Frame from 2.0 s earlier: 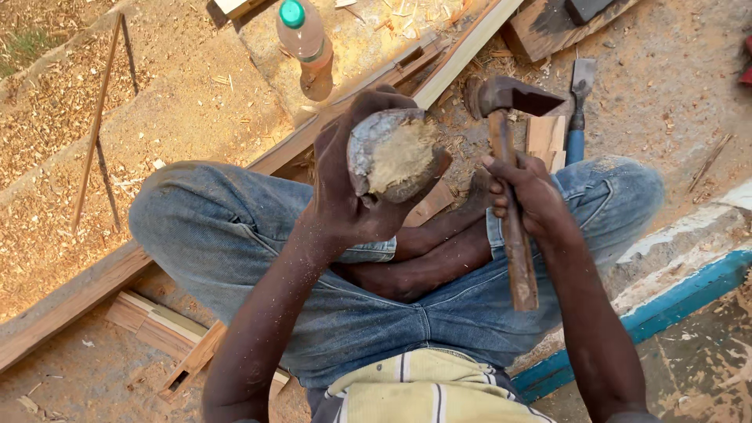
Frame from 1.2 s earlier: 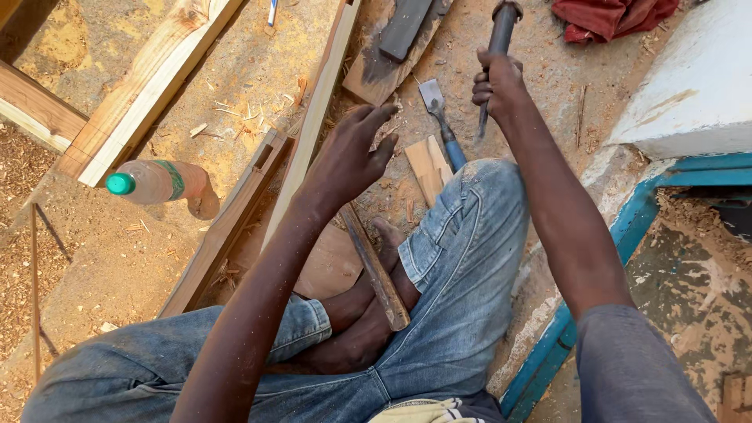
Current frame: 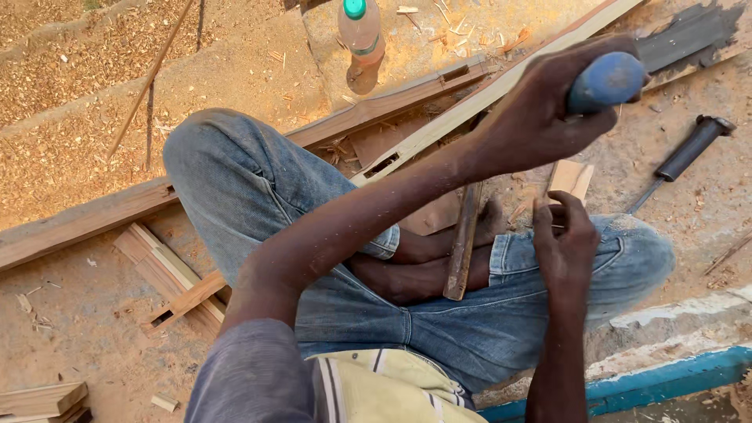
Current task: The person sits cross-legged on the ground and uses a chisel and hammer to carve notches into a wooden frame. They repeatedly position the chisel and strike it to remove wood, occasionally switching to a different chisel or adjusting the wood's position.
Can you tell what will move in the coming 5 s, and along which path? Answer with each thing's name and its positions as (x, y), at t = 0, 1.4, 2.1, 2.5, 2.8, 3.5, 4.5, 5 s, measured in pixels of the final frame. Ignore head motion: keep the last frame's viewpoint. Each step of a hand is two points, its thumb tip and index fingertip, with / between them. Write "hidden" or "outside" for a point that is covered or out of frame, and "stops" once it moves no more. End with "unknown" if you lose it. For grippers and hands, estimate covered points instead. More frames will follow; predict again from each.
blue-handled wide chisel: (602, 85) (461, 186) (481, 163) (462, 165) (461, 172) (452, 174) (447, 176) (446, 179)
wooden-handled adze hammer: (470, 211) (582, 199) outside (656, 182) (612, 264) (515, 183) (562, 236) (564, 253)
left hand: (617, 110)/(638, 66) (504, 202)/(491, 172) (522, 160)/(514, 121) (495, 152)/(489, 136) (498, 186)/(489, 142) (499, 174)/(486, 156) (487, 183)/(475, 171) (519, 175)/(504, 142)
right hand: (540, 206)/(554, 197) (585, 210)/(574, 237) outside (672, 207)/(693, 226) (633, 192)/(652, 214) (526, 202)/(549, 215) (550, 231)/(562, 258) (553, 259)/(552, 279)

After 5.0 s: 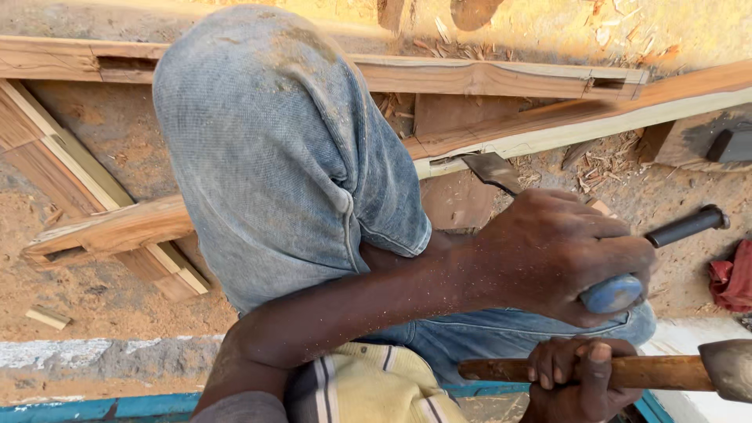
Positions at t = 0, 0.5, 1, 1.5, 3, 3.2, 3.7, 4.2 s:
blue-handled wide chisel: (546, 229) (532, 230) (521, 214) (509, 212) (506, 208) (503, 201) (530, 209) (544, 211)
wooden-handled adze hammer: (640, 371) (664, 403) (721, 412) (666, 343) (725, 379) (690, 355) outside (718, 387)
left hand: (675, 311)/(689, 272) (607, 293)/(603, 258) (599, 279)/(597, 237) (577, 263)/(569, 234) (571, 257)/(564, 233) (572, 259)/(560, 230) (606, 269)/(602, 247) (620, 266)/(610, 245)
right hand: (604, 348)/(582, 353) (684, 405)/(657, 384) (734, 385)/(718, 380) (657, 310)/(661, 334) (643, 314)/(639, 336) (623, 293)/(619, 323) (709, 356)/(670, 394) (656, 330)/(653, 347)

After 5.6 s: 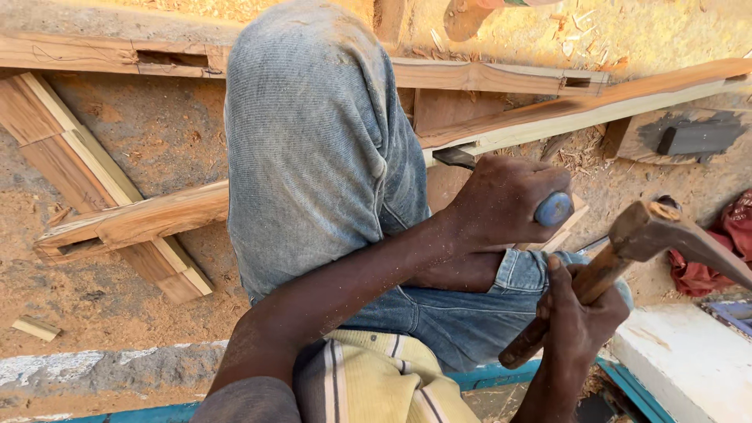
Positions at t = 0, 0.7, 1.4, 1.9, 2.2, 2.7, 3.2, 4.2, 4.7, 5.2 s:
blue-handled wide chisel: (499, 183) (522, 207) (543, 169) (561, 126) (569, 118) (570, 122) (569, 106) (572, 117) (570, 120) (601, 127)
wooden-handled adze hammer: (593, 280) (584, 227) (544, 199) stops
long mortised wooden rail with pale edge: (456, 142) (456, 142) (456, 142) (463, 118) (467, 122) (457, 124) (463, 119) (455, 124) (471, 140) (488, 156)
left hand: (567, 218)/(554, 202) (572, 222)/(534, 220) (536, 155)/(538, 92) (224, 145)/(195, 136) (241, 140)/(206, 125) (261, 108)/(242, 93) (242, 107)/(226, 88) (426, 184)/(455, 158) (417, 120)/(421, 111) (422, 132)/(425, 92)
right hand: (559, 264)/(565, 274) (555, 214)/(562, 225) (542, 155)/(521, 160) (548, 112)/(547, 121) (567, 92)/(569, 104) (571, 89)/(575, 105) (579, 62)/(568, 82) (560, 86)/(563, 108) (560, 84)/(560, 104) (597, 100)/(577, 119)

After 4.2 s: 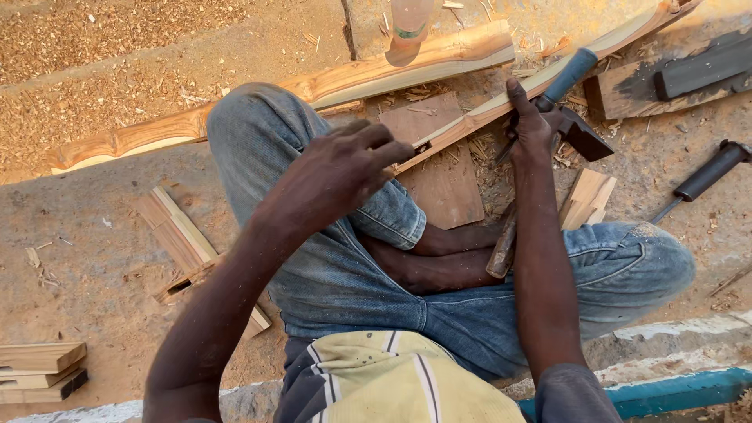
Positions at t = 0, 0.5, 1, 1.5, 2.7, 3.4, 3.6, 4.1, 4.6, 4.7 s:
blue-handled wide chisel: (543, 103) (540, 106) (540, 95) (558, 102) (372, 181) (363, 184) (349, 185) (355, 187) hidden hidden
wooden-handled adze hammer: (535, 176) (535, 176) (535, 176) (535, 176) (541, 172) (488, 172) (441, 200) (397, 204) (435, 170) (421, 182)
long mortised wooden rail with pale edge: (429, 143) (424, 146) (424, 143) (431, 132) (466, 145) stops
left hand: (372, 177)/(385, 151) (401, 152)/(402, 144) (403, 158)/(394, 127) (410, 160)/(405, 133) (375, 172)/(373, 188) (364, 173)/(364, 188) (364, 169)/(365, 168) (381, 165)/(363, 150) (386, 156)/(365, 129) (383, 159)/(362, 131)
right hand: (513, 83)/(533, 100) (510, 81)/(528, 97) (515, 75)/(520, 98) (550, 77)/(537, 102) (537, 147)/(534, 148) (463, 205)/(482, 159) (429, 235)/(429, 181) (389, 248)/(374, 191) (386, 176)/(336, 169) (381, 183)/(323, 179)

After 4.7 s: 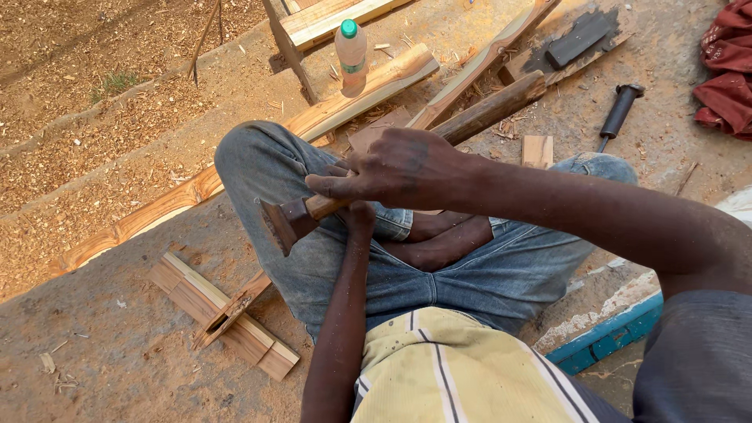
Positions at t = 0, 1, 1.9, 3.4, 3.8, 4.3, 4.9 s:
blue-handled wide chisel: hidden (366, 126) (372, 125) hidden (419, 134) (406, 128) (384, 67)
wooden-handled adze hammer: (394, 161) (554, 228) (485, 195) (490, 153) (622, 112) (524, 128) (502, 205)
left hand: (360, 177)/(336, 160) (384, 97)/(371, 110) (405, 113)/(385, 132) (434, 130)/(412, 116) (442, 135)/(421, 133) (425, 125)/(404, 128) (445, 48)/(408, 73)
right hand: (362, 171)/(315, 175) (532, 216)/(539, 194) (463, 169)/(467, 166) (485, 158)/(493, 126) (526, 89)/(562, 83) (494, 143)/(517, 132) (480, 190)/(490, 190)

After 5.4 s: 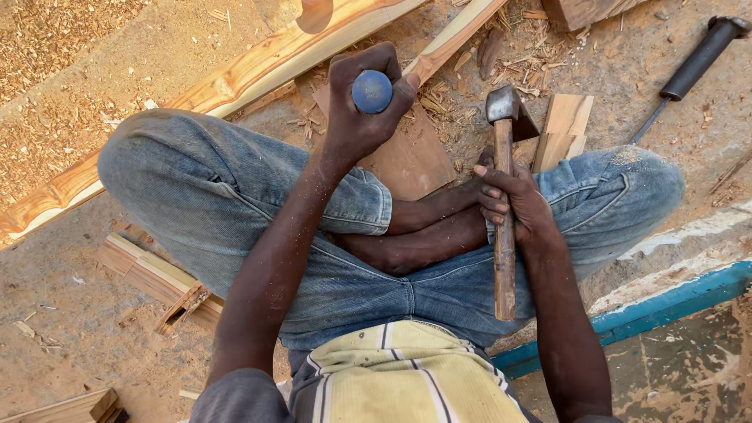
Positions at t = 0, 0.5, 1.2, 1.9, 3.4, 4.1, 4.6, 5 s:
black-handled narrow chisel: (686, 76) (686, 76) (686, 76) (686, 76) (686, 76) (686, 76) (662, 88) (706, 27)
blue-handled wide chisel: (372, 93) (359, 92) (375, 103) (421, 97) (426, 91) (448, 90) (479, 80) (479, 80)
wooden-handled adze hammer: (504, 188) (503, 187) (503, 188) (631, 178) (506, 142) (495, 136) (465, 114) (482, 141)
left hand: (412, 78)/(382, 98) (408, 74)/(373, 96) (425, 88)/(392, 106) (458, 94)/(426, 104) (455, 149)/(462, 141) (432, 109)/(450, 114) (699, 90)/(680, 41) outside/(748, 16)
right hand: (481, 172)/(488, 165) (478, 174)/(489, 170) (478, 172)/(490, 171) (540, 165)/(573, 170) (496, 115)/(496, 125) (492, 104)/(490, 114) (447, 108)/(451, 114) (478, 115)/(471, 117)

